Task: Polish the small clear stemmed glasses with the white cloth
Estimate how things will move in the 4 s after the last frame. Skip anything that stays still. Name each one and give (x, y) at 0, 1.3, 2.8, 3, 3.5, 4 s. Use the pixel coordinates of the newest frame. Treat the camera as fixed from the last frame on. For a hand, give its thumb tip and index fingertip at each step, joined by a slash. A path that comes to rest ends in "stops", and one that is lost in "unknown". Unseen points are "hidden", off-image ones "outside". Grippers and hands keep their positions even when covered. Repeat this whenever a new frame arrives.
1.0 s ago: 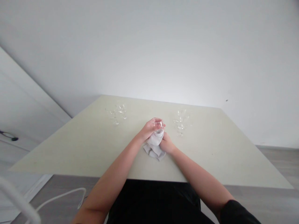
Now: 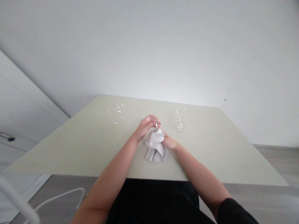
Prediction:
white cloth: (156, 146) (156, 146) (155, 149) (155, 150) (155, 149) (163, 136)
small clear stemmed glass: (154, 124) (154, 123) (168, 112) (169, 112) stops
left hand: (156, 120)/(157, 120) (162, 129)/(156, 116) (174, 114)/(168, 107) (176, 115)/(169, 107) (173, 114)/(166, 105) (132, 114)/(120, 115)
right hand: (152, 137)/(153, 138) (157, 132)/(156, 132) (153, 133)/(152, 135) (154, 133)/(152, 136) (154, 133)/(153, 135) (169, 125)/(162, 126)

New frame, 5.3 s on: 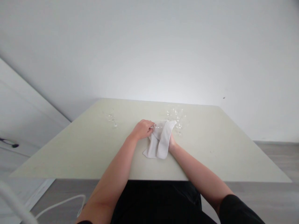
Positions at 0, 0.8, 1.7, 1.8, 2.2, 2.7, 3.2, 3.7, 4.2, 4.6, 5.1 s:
left hand: (152, 129)/(154, 129) (151, 124)/(151, 124) (148, 117)/(146, 126) (150, 118)/(146, 127) (150, 117)/(145, 125) (150, 116)/(145, 126) (151, 118)/(147, 129) (148, 115)/(145, 125) (149, 116)/(144, 125) (151, 116)/(145, 127) (154, 120)/(150, 126)

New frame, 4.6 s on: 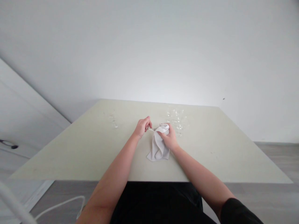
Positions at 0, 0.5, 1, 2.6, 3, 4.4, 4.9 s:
white cloth: (159, 144) (156, 143) (159, 146) (158, 150) (158, 150) hidden (158, 151)
left hand: (151, 117)/(146, 128) (154, 121)/(151, 127) (161, 126)/(160, 126) (160, 127)/(159, 130) stops
right hand: (158, 131)/(161, 126) (156, 134)/(158, 127) (164, 126)/(163, 127) (155, 134)/(159, 135) (155, 133)/(159, 136) unknown

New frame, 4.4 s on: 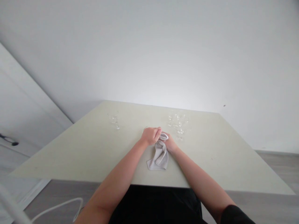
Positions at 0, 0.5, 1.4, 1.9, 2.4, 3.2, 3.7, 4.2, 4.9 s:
white cloth: hidden (159, 155) (158, 156) (158, 155) (159, 155) (160, 155) (160, 153) (160, 156) (160, 142)
small clear stemmed glass: (160, 135) (159, 135) (159, 134) (158, 134) (158, 134) (157, 133) (155, 130) (151, 125) (159, 125)
left hand: (161, 130)/(160, 135) (160, 129)/(159, 134) (160, 129)/(158, 135) (158, 128)/(157, 134) (159, 128)/(158, 134) (158, 127)/(157, 134) (155, 123)/(155, 131) (156, 121)/(152, 122) (163, 127)/(161, 123)

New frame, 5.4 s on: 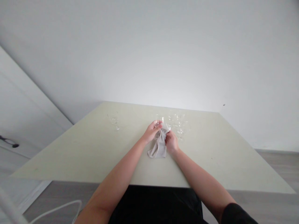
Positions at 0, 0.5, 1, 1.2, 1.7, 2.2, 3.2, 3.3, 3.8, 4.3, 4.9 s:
white cloth: (158, 144) (156, 145) (160, 146) (159, 146) (158, 149) (157, 148) (158, 151) (159, 150) (157, 146) (158, 151) (160, 154)
small clear stemmed glass: (159, 123) (158, 123) (157, 125) (156, 125) (156, 125) (156, 126) (156, 126) (155, 125) (149, 123) (155, 127) (150, 125)
left hand: (162, 125)/(163, 123) (160, 125)/(162, 124) (159, 124)/(161, 122) (159, 123)/(159, 122) (158, 122)/(159, 122) (159, 123)/(158, 122) (154, 124)/(158, 122) (153, 123)/(157, 121) (154, 120)/(149, 117) (164, 130)/(157, 119) (157, 123)/(151, 117)
right hand: (165, 132)/(162, 132) (156, 137)/(159, 134) (157, 136)/(159, 136) (156, 135)/(158, 136) (156, 137)/(156, 136) (155, 136)/(156, 138) (157, 137)/(155, 139) (158, 135)/(157, 136) (159, 134)/(158, 135) (156, 137)/(155, 136) (153, 141)/(154, 144)

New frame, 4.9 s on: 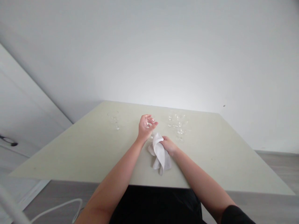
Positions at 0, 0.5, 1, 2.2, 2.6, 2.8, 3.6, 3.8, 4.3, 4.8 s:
small clear stemmed glass: (150, 125) (153, 127) (156, 128) (158, 128) (158, 128) (159, 129) (165, 129) (167, 129) (168, 129) (170, 128)
left hand: (158, 122)/(151, 117) (162, 126)/(155, 118) (165, 130)/(159, 120) (165, 131)/(160, 122) (164, 131)/(159, 123) (161, 134)/(158, 129) (161, 137)/(163, 135) (162, 138)/(164, 135) (164, 138)/(167, 136) (165, 139)/(169, 137)
right hand: (153, 141)/(154, 144) (152, 147)/(153, 149) (154, 148)/(155, 149) (153, 148)/(154, 149) stops

